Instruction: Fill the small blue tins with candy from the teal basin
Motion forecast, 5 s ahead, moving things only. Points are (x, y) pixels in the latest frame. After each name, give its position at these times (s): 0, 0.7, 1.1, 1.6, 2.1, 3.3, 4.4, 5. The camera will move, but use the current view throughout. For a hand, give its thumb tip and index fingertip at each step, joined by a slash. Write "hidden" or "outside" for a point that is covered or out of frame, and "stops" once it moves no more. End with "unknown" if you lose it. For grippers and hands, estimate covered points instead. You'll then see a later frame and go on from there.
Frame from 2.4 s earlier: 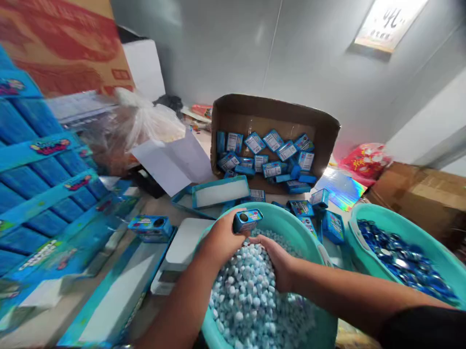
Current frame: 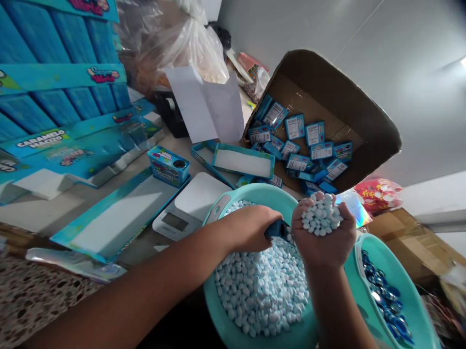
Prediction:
small blue candy tin: (278, 231) (278, 231) (279, 231) (279, 231) (275, 229) (269, 225) (272, 236) (262, 230)
handful of pale blue candies: (321, 215) (319, 217) (321, 221) (289, 233) (286, 229) (279, 225) hidden hidden
left hand: (267, 241)/(277, 235) (269, 240)/(277, 235) (269, 243)/(282, 235) (272, 243)/(277, 238) (271, 243)/(279, 233) (281, 237)/(275, 221) (275, 222)/(268, 211) (277, 226)/(268, 213)
right hand: (340, 205)/(335, 202) (339, 204)/(333, 205) (341, 207)/(332, 211) (342, 210)/(328, 224) (324, 222)/(303, 220) (299, 227)/(292, 223) (292, 211)/(291, 202) (270, 221)/(279, 219)

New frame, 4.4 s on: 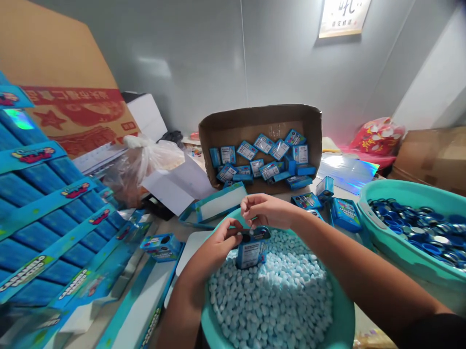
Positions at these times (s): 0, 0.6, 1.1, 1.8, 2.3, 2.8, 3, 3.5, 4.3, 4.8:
small blue candy tin: (253, 249) (252, 248) (250, 246) (230, 220) (184, 248) stops
small blue candy tin: (281, 176) (281, 176) (281, 176) (281, 176) (281, 176) (269, 167) (253, 238) (231, 233) (243, 229) (245, 231)
left hand: (246, 236)/(243, 229) (250, 237)/(247, 230) (252, 251)/(251, 230) (229, 226)/(222, 209) (175, 261)/(168, 252) unknown
right hand: (245, 218)/(246, 212) (250, 237)/(263, 228) (253, 236)/(260, 235) (241, 202)/(243, 209) (259, 187)/(253, 182) (265, 178)/(264, 164) (252, 246)/(251, 212) (268, 301)/(254, 240) (244, 264)/(243, 261) (254, 280)/(250, 265)

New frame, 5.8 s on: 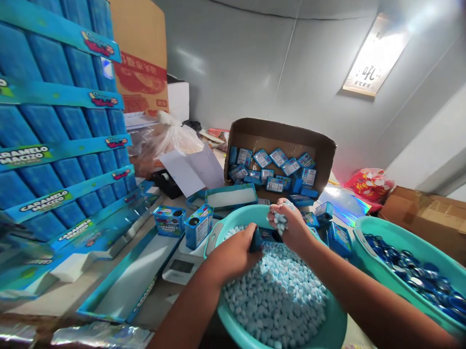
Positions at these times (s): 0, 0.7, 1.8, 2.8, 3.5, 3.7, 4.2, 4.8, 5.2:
small blue candy tin: (264, 238) (262, 238) (264, 238) (251, 221) (247, 219) (249, 220) (254, 227) (265, 243) (264, 242)
handful of pale blue candies: hidden hidden hidden hidden hidden (263, 258) (279, 226) (287, 220) (283, 222)
left hand: (261, 255)/(262, 241) (259, 253)/(259, 237) (264, 253)/(262, 237) (250, 229)/(240, 214) (247, 229)/(237, 216) (248, 229)/(239, 216) (251, 238)/(242, 220) (263, 257)/(262, 237) (262, 257)/(262, 236)
right hand: (274, 209)/(280, 207) (274, 212)/(280, 212) (281, 209)/(281, 220) (248, 244)/(250, 251) (243, 248)/(243, 252) (248, 243)/(249, 246) (273, 208)/(274, 214) (287, 200)/(288, 209) (285, 197)/(286, 210)

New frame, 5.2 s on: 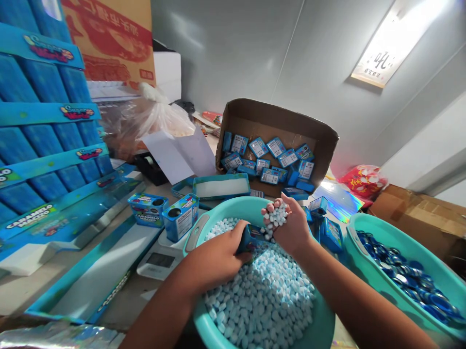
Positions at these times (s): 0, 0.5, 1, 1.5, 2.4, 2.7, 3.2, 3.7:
small blue candy tin: (253, 239) (253, 240) (254, 239) (251, 238) (251, 236) (245, 230) (241, 225) (240, 229)
handful of pale blue candies: (275, 218) (272, 227) (269, 232) (266, 231) hidden hidden hidden hidden
left hand: (249, 255)/(252, 232) (249, 256)/(253, 233) (249, 255)/(253, 235) (247, 251)/(249, 233) (245, 247)/(245, 221) (244, 241)/(243, 223) (241, 234)/(240, 217) (237, 236)/(237, 219)
right hand: (280, 190)/(280, 205) (277, 195)/(269, 212) (278, 194)/(269, 214) (273, 197)/(261, 220) (270, 199)/(258, 208) (272, 198)/(268, 198) (256, 211)/(256, 214) (256, 221)/(251, 218)

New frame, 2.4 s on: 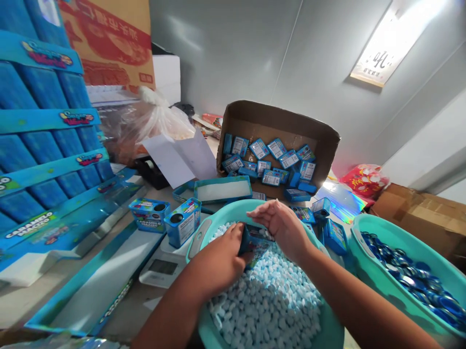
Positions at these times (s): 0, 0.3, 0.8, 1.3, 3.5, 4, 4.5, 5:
small blue candy tin: (255, 240) (249, 235) (244, 229) (243, 233) (236, 226) (250, 229) (251, 232) (254, 233)
left hand: (249, 252)/(248, 225) (248, 246)/(246, 227) (245, 239)/(242, 221) (241, 241)/(240, 222) (236, 230)/(229, 212) (250, 239)/(248, 217) (253, 247)/(250, 224) (253, 247)/(250, 223)
right hand: (275, 202)/(262, 212) (276, 201)/(272, 201) (259, 214)/(259, 217) (259, 224)/(254, 221) (254, 211)/(254, 208) (258, 215)/(253, 215) (259, 221)/(254, 217) (260, 222)/(257, 219)

